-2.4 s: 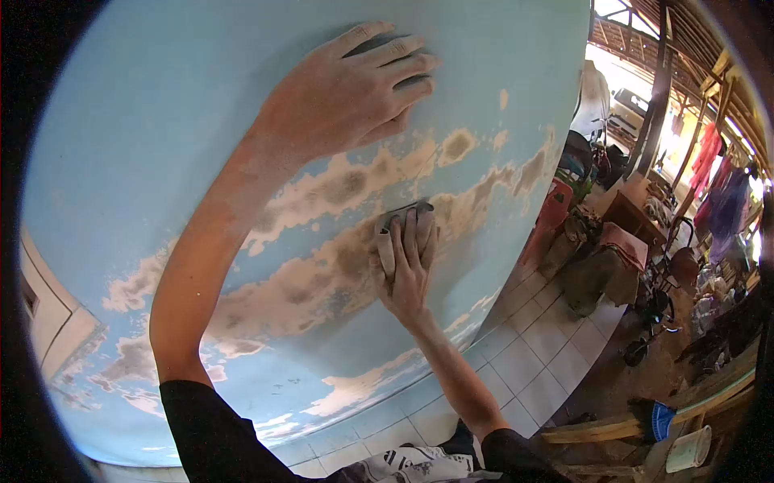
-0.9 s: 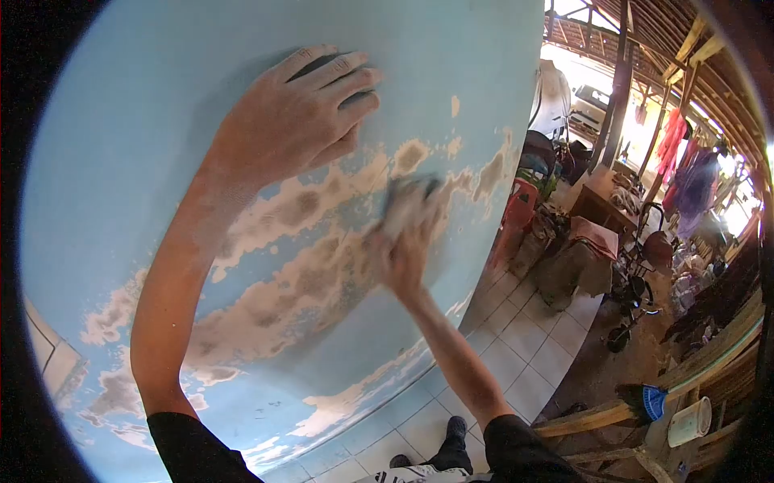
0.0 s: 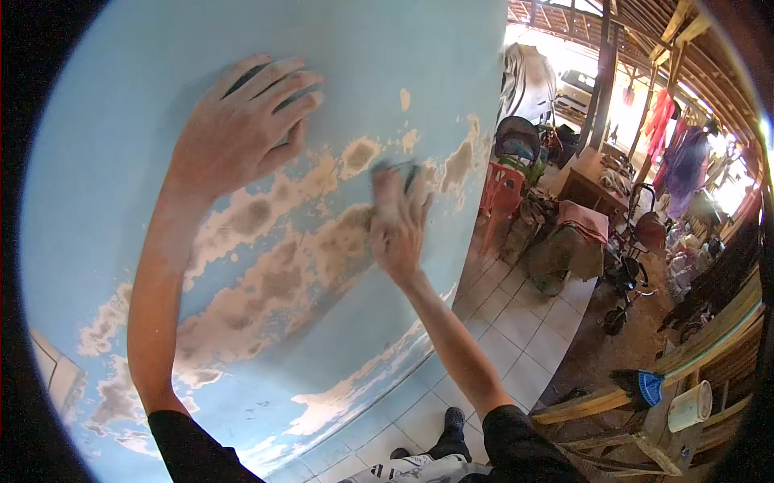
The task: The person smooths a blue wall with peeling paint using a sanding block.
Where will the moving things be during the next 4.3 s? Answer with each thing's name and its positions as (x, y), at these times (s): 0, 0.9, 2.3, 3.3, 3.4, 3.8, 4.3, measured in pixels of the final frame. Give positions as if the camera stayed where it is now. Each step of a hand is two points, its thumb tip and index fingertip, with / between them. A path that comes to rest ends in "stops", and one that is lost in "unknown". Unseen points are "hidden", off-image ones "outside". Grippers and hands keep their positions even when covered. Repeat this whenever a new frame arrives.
grey sanding block: (399, 193) (382, 215) (384, 224) (379, 211) (377, 211) (369, 212) (364, 218)
left hand: (289, 118)/(302, 97) (388, 85)/(396, 67) (388, 101)/(390, 96) (393, 99)/(394, 97) (393, 106)/(396, 91) (394, 100)/(393, 99) (396, 111)/(396, 96)
right hand: (368, 220)/(379, 183) (362, 231)/(359, 199) (377, 254)/(358, 217) (358, 227)/(355, 193) (365, 233)/(355, 194) (345, 237)/(345, 201) (351, 245)/(337, 205)

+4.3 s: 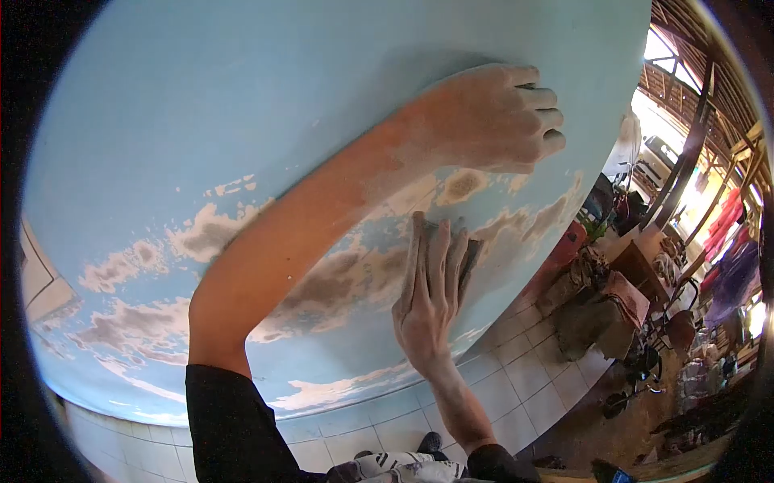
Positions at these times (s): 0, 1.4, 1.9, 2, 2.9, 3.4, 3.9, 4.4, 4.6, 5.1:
grey sanding block: (445, 251) (479, 244) (468, 245) (466, 250) (504, 219) (518, 215) (535, 205) (573, 194) (547, 198) (546, 203)
left hand: (522, 147)/(528, 131) (523, 149)/(531, 133) (524, 146)/(532, 130) (521, 149)/(531, 132) (514, 153)/(529, 132) (507, 136)/(520, 129) (549, 109)/(558, 107) (551, 106)/(581, 95) (552, 106)/(581, 94) (547, 111)/(581, 98)
right hand: (419, 274)/(422, 228) (448, 257)/(457, 218) (441, 262)/(451, 219) (427, 259)/(451, 214) (464, 224)/(485, 191) (487, 221)/(515, 190) (512, 224)/(527, 198) (518, 209)/(530, 183) (513, 216)/(518, 189) (526, 212)/(546, 195)

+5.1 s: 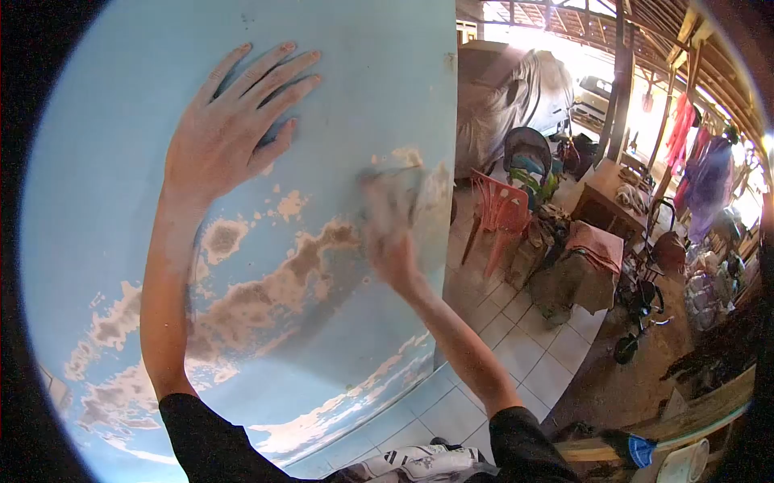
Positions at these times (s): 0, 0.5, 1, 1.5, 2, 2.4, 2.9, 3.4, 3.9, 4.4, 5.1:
grey sanding block: (392, 196) (436, 175) (388, 175) (444, 150) (344, 208) (402, 158) (395, 171) (442, 142) (337, 187) (354, 175) (309, 222)
left hand: (281, 117)/(314, 76) (280, 111)/(308, 74) (280, 119)/(311, 76) (276, 117)/(309, 78) (279, 119)/(308, 81) (278, 115)/(308, 77) (280, 116)/(309, 77) (285, 118)/(307, 81) (290, 112)/(303, 82) (119, 250)/(116, 205) (119, 266)/(115, 220)
right hand: (374, 214)/(385, 188) (409, 187)/(421, 158) (378, 193)/(384, 154) (407, 167)/(410, 131) (359, 210)/(347, 184) (379, 199)/(364, 169) (400, 182)/(412, 146) (397, 189)/(395, 151) (327, 230)/(314, 192) (325, 208)/(321, 157) (281, 258)/(276, 215)

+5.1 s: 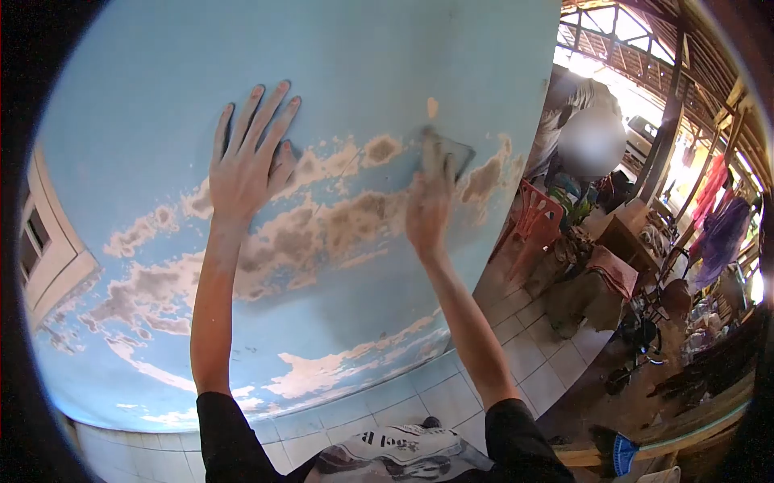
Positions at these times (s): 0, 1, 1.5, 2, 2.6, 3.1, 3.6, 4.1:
grey sanding block: (445, 161) (431, 208) (425, 228) (457, 214) (471, 209) (463, 218) (463, 205) (444, 219)
left hand: (276, 139)/(296, 99) (261, 181)/(273, 153) (271, 255)/(265, 225) (336, 244)/(336, 218) (342, 233)/(330, 207) (340, 232)/(327, 210) unknown
right hand: (411, 181)/(423, 148) (403, 220)/(422, 198) (406, 245)/(422, 214) (437, 232)/(453, 198) (454, 228)/(466, 189) (448, 237)/(455, 200) (447, 228)/(450, 191) (428, 243)/(429, 213)

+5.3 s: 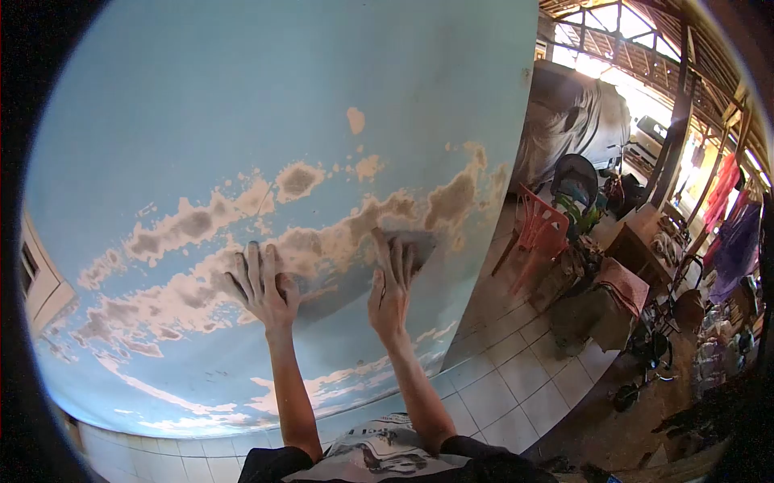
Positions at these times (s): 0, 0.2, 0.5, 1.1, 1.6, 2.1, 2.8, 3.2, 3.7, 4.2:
grey sanding block: (404, 250) (436, 230) (478, 224) (479, 215) (480, 218) (479, 215) (498, 193) (505, 191) (498, 185) (487, 188)
right hand: (385, 263)/(391, 235) (407, 245)/(417, 219) (462, 235)/(469, 223) (470, 215)/(484, 195) (471, 222)/(480, 206) (471, 214)/(489, 193) (495, 190)/(510, 170) (502, 185)/(514, 167) (496, 181)/(507, 165) (478, 186)/(480, 181)

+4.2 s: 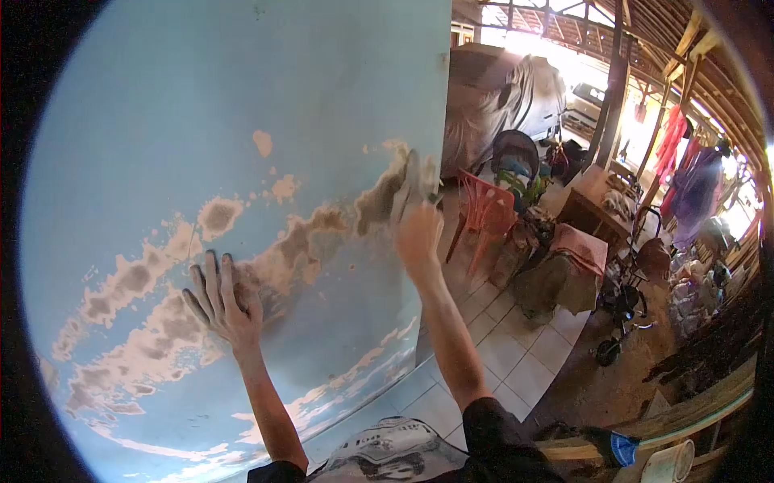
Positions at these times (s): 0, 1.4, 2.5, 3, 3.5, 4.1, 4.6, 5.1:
grey sanding block: (415, 184) (403, 170) (386, 167) (416, 163) (373, 178) (403, 154) (230, 243) (241, 254)
left hand: (236, 285)/(226, 256) (238, 282)/(226, 258) (239, 281)/(229, 256) (240, 284)/(231, 259) (240, 283)/(231, 258) (238, 281)/(231, 257) (233, 313)/(200, 285) (275, 271)/(224, 235)
right hand: (404, 184)/(407, 177) (403, 174)/(411, 152) (369, 189)/(366, 154) (390, 181)/(399, 158) (370, 192)/(384, 161) (379, 168)/(391, 137) (237, 304)/(207, 276) (332, 233)/(310, 224)

